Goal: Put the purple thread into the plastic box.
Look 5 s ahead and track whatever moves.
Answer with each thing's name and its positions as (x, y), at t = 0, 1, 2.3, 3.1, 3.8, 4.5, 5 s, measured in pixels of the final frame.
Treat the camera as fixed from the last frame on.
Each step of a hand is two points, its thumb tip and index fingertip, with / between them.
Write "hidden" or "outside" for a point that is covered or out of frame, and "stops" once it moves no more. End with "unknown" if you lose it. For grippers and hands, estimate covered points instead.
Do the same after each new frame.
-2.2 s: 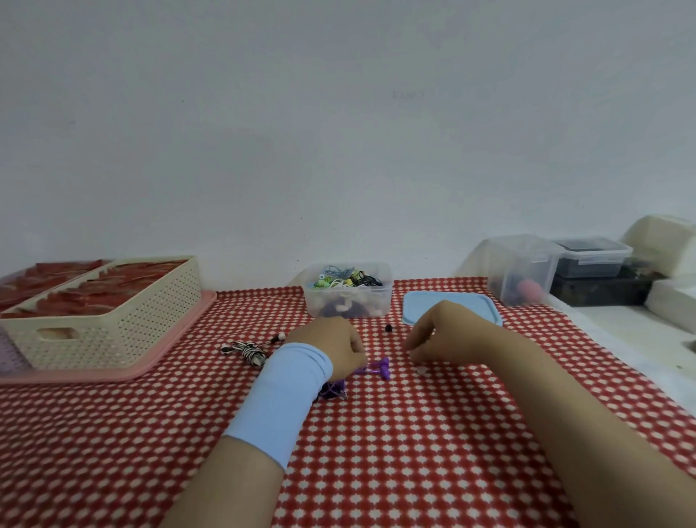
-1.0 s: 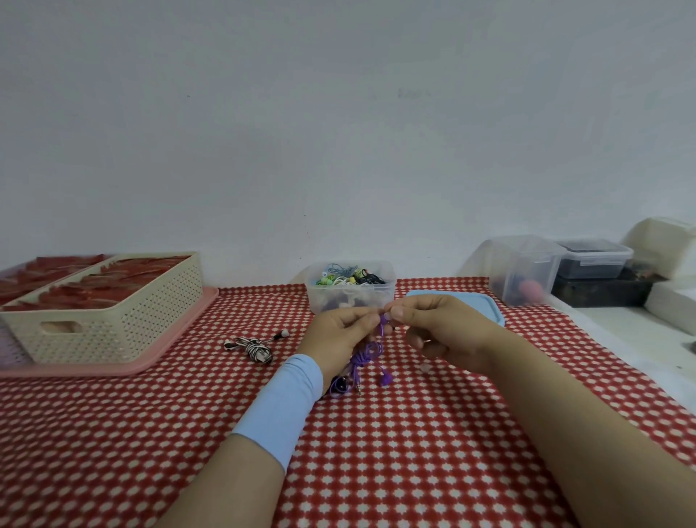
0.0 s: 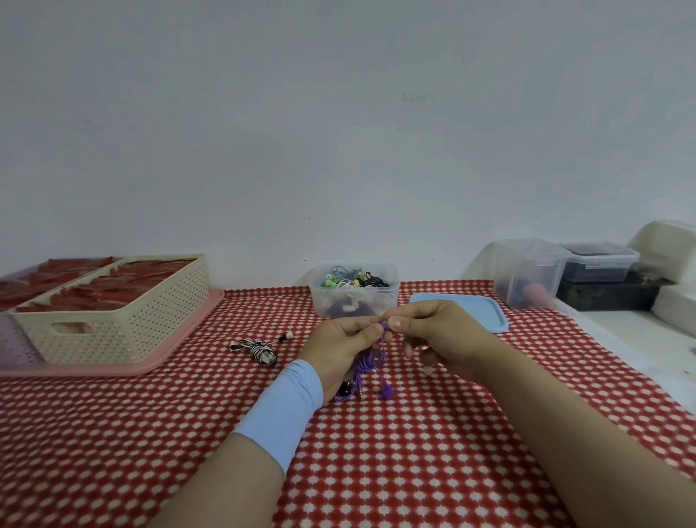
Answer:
left hand: (382, 328)/(391, 321) (384, 337)/(390, 329) (377, 330)/(382, 323) (379, 338)/(385, 329) (374, 324)/(378, 318) (382, 344)/(392, 338) (382, 333)/(386, 324)
right hand: (388, 323)/(382, 325) (391, 335)/(380, 338) (391, 328)/(379, 329) (386, 334)/(380, 336) (387, 317)/(379, 315) (389, 343)/(382, 340) (387, 334)/(381, 330)

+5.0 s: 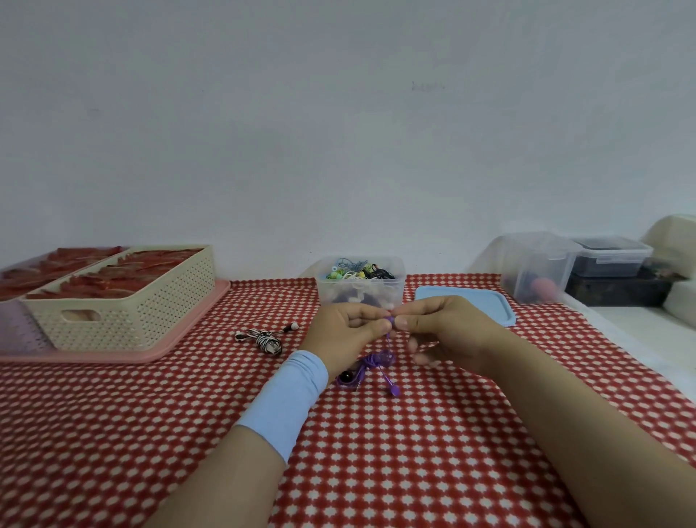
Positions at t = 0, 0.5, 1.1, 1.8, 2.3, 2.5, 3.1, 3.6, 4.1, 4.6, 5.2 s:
left hand: (387, 324)/(391, 315) (385, 320)/(389, 312) (385, 317)/(390, 307) (379, 313)/(386, 312) (380, 313)/(390, 320) (377, 310)/(391, 320) (382, 320)/(393, 327) (387, 324)/(397, 329) (392, 332)/(399, 340) (382, 315)/(391, 321) (381, 308)/(392, 324)
right hand: (392, 325)/(386, 322) (390, 318)/(388, 319) (392, 316)/(385, 316) (390, 315)/(384, 300) (389, 319)/(385, 320) (391, 319)/(382, 314) (395, 324)/(384, 323) (398, 334)/(386, 330) (397, 338)/(392, 338) (393, 326)/(386, 317) (392, 324)/(386, 321)

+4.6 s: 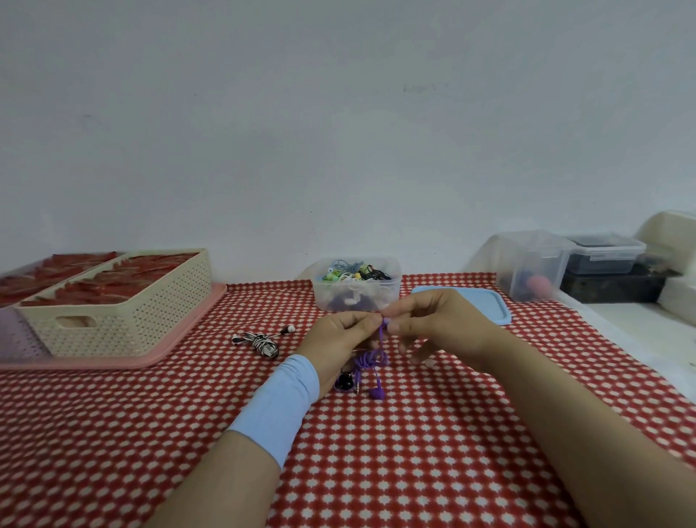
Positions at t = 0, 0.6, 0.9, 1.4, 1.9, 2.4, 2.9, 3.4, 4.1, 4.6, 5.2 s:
purple earphones: (369, 359) (367, 351) (367, 355) (370, 360) (374, 363) (372, 360) (373, 354) (375, 356) (378, 361) (380, 364) (394, 368)
left hand: (378, 316)/(387, 321) (377, 309)/(388, 324) (381, 313)/(391, 328) (383, 319)/(390, 326) (390, 326)/(396, 325) (390, 324)/(395, 323) (379, 319)/(386, 314) (380, 320)/(384, 314) (387, 329)/(393, 319) (384, 335)/(380, 336) (393, 351)/(402, 347)
right hand: (389, 327)/(382, 318) (388, 325)/(382, 321) (388, 322)/(383, 322) (394, 322)/(383, 317) (398, 331)/(383, 328) (396, 330)/(382, 328) (391, 314)/(386, 310) (387, 316)/(384, 313) (399, 328)/(386, 323) (414, 322)/(412, 327) (416, 355)/(418, 357)

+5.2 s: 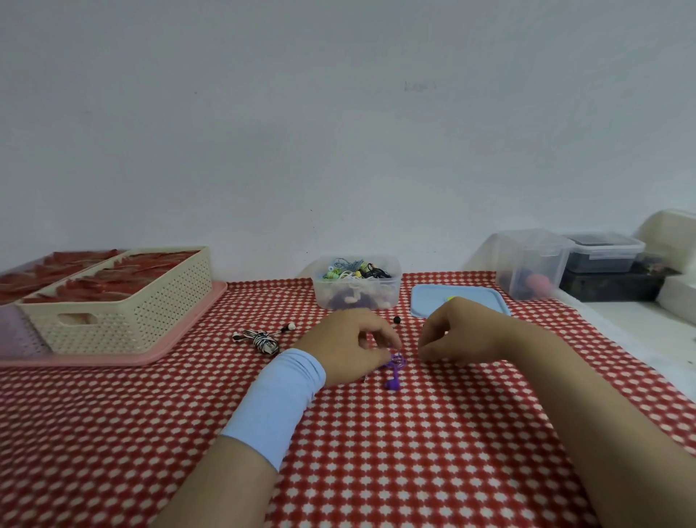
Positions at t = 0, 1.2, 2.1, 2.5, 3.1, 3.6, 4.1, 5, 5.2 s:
purple earphones: (394, 366) (385, 345) (393, 345) (393, 348) (394, 350) stops
left hand: (393, 348)/(402, 345) (380, 310)/(389, 310) (382, 323)/(394, 313) (385, 324)/(396, 317) (383, 322)/(393, 316) (380, 323)/(385, 313) (381, 322)/(390, 312) (378, 324)/(388, 316) (378, 322)/(384, 314)
right hand: (416, 353)/(418, 355) (390, 314)/(382, 314) (394, 319)/(378, 318) (394, 321)/(379, 319) (390, 319)/(380, 316) (389, 320)/(384, 316) (395, 314)/(385, 315) (384, 316)/(380, 320) (384, 314)/(380, 310)

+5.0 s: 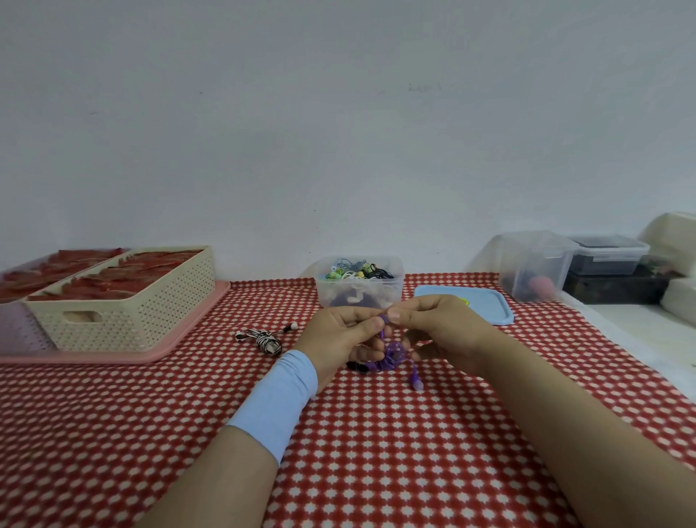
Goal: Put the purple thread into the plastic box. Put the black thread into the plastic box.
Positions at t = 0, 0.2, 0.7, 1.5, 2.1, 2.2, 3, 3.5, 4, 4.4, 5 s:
purple earphones: (391, 356) (392, 354) (392, 355) (390, 359) (389, 364) (389, 363) (392, 362) (394, 353) (392, 369) (394, 363) (350, 242)
left hand: (380, 324)/(390, 316) (381, 322)/(386, 314) (382, 321)/(386, 317) (380, 325)/(390, 319) (380, 327)/(387, 320) (382, 327)/(387, 320) (395, 324)/(396, 310) (387, 313)/(390, 311) (386, 339)/(392, 338) (391, 371)/(390, 349) (347, 253)/(347, 238)
right hand: (387, 317)/(382, 320) (386, 314)/(382, 311) (390, 323)/(384, 313) (394, 321)/(381, 315) (389, 328)/(380, 319) (388, 325)/(382, 317) (400, 323)/(400, 320) (398, 320)/(393, 310) (399, 357)/(398, 347) (410, 369)/(405, 366) (367, 244)/(361, 246)

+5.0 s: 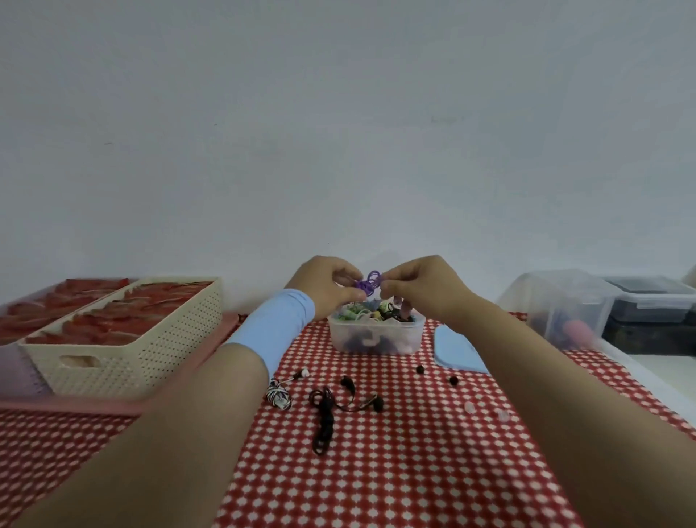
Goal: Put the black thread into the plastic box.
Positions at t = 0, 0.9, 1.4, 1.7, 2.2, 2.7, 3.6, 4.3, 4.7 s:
purple earphones: (369, 284) (360, 319) (371, 317) stops
black earphones: (329, 412) (329, 412) (329, 412) (340, 435) (356, 424) (354, 421) (348, 432) (355, 428) (355, 428)
black ear tip: (420, 370) (420, 370) (420, 370) (420, 370) (405, 363) (389, 354) (386, 366) (384, 356) (387, 357)
left hand: (366, 297)/(365, 279) (345, 328)/(357, 319) (373, 387)/(375, 384) (398, 395)/(408, 385) (387, 361)/(399, 350) (384, 358)/(393, 352) (383, 368)/(389, 359) (377, 363)/(383, 354) (379, 362)/(383, 355)
right hand: (387, 287)/(381, 290) (375, 318)/(363, 324) (405, 367)/(389, 371) (440, 363)/(419, 360) (402, 352)/(398, 346) (393, 353)/(387, 349) (391, 366)/(387, 365) (390, 359)/(382, 354) (386, 363)/(385, 354)

